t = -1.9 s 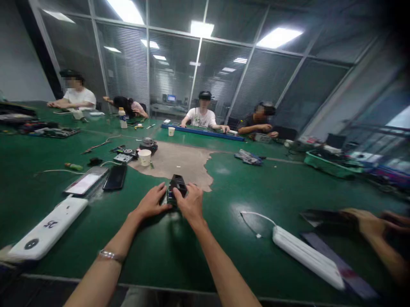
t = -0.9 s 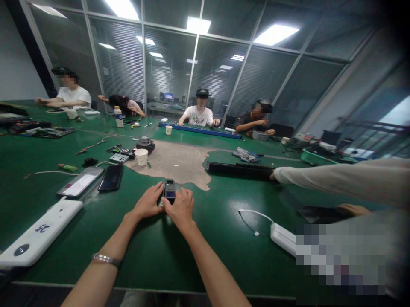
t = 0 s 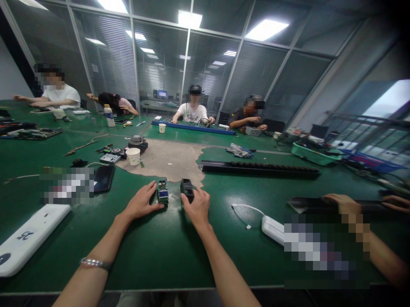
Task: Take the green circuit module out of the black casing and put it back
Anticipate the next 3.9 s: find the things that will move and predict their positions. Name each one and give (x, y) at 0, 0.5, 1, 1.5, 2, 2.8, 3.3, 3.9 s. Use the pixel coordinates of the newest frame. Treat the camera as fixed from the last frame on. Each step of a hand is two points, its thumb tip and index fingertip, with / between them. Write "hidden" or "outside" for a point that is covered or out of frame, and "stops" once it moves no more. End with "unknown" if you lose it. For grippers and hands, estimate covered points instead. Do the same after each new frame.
black plastic casing: (186, 189) (187, 191) (186, 189) (164, 185) (162, 190) (187, 185) (186, 190) (182, 184)
right hand: (184, 195)/(190, 192) (182, 199)/(192, 193) (184, 195)/(189, 194) (161, 191)/(167, 189) (157, 200)/(168, 196) (183, 190)/(190, 188) (182, 199)/(191, 196) (180, 192)/(187, 191)

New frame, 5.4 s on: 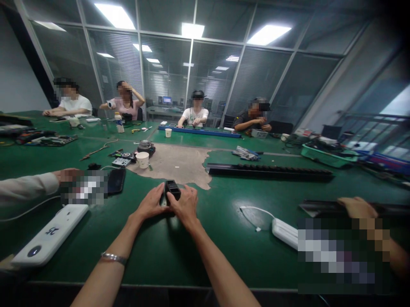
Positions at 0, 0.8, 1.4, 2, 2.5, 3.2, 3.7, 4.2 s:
black plastic casing: (172, 190) (194, 192) (192, 193) (178, 186) (173, 188) (172, 192) (172, 191) (186, 181)
right hand: (170, 194)/(176, 192) (192, 194)/(198, 194) (188, 200)/(199, 197) (177, 192)/(184, 191) (170, 193)/(178, 192) (168, 200)/(178, 197) (169, 199)/(177, 197) (184, 188)/(191, 186)

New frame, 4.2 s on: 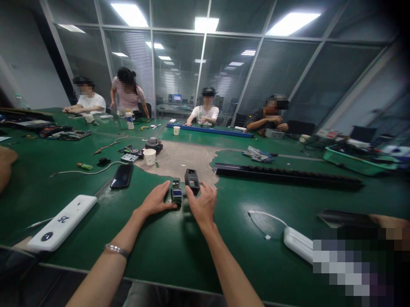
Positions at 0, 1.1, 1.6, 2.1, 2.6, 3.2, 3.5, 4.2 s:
black plastic casing: (192, 180) (196, 191) (180, 185) (176, 186) (175, 188) (175, 188) (182, 182) (195, 192)
right hand: (189, 187)/(196, 186) (193, 198)/(200, 196) (178, 189)/(185, 188) (172, 189)/(181, 189) (171, 194)/(181, 192) (172, 193)/(179, 193) (182, 183)/(188, 183) (192, 197)/(199, 197)

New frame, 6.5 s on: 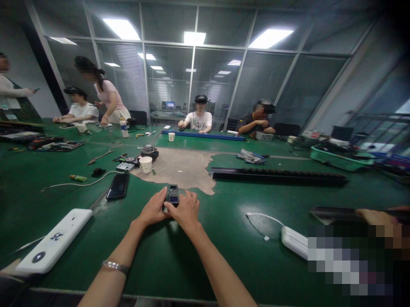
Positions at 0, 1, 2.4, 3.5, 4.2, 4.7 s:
black plastic casing: (173, 194) (174, 191) (193, 198) (176, 188) (173, 193) (173, 195)
right hand: (167, 202)/(178, 199) (171, 195)/(178, 194) (190, 205)/(199, 201) (173, 191)/(180, 190) (169, 197)/(179, 197) (167, 203)/(178, 200)

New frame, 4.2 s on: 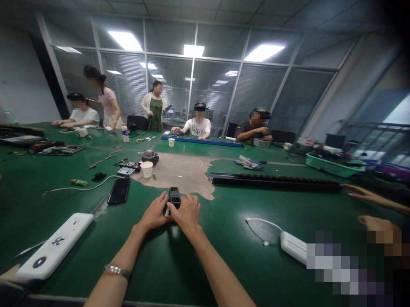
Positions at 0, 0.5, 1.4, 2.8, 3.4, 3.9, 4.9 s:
black plastic casing: (174, 197) (174, 200) (176, 195) (195, 203) (176, 196) (173, 201) (198, 198)
right hand: (171, 202)/(179, 201) (168, 207)/(179, 205) (173, 197)/(180, 198) (194, 210)/(200, 209) (173, 200)/(181, 201) (169, 210)/(179, 207) (198, 201)/(203, 203)

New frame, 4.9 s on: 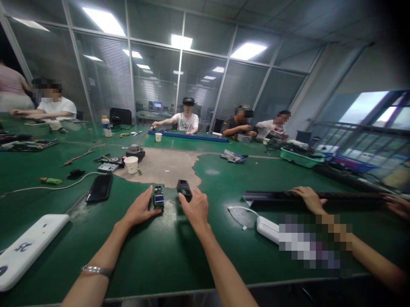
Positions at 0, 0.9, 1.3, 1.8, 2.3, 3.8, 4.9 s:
black plastic casing: (184, 190) (182, 196) (172, 189) (160, 189) (158, 195) (184, 195) (161, 189)
right hand: (183, 194)/(189, 195) (179, 203)/(188, 200) (171, 195)/(177, 194) (155, 195)/(165, 194) (154, 203)/(165, 200) (178, 202)/(190, 196) (158, 194)/(166, 192)

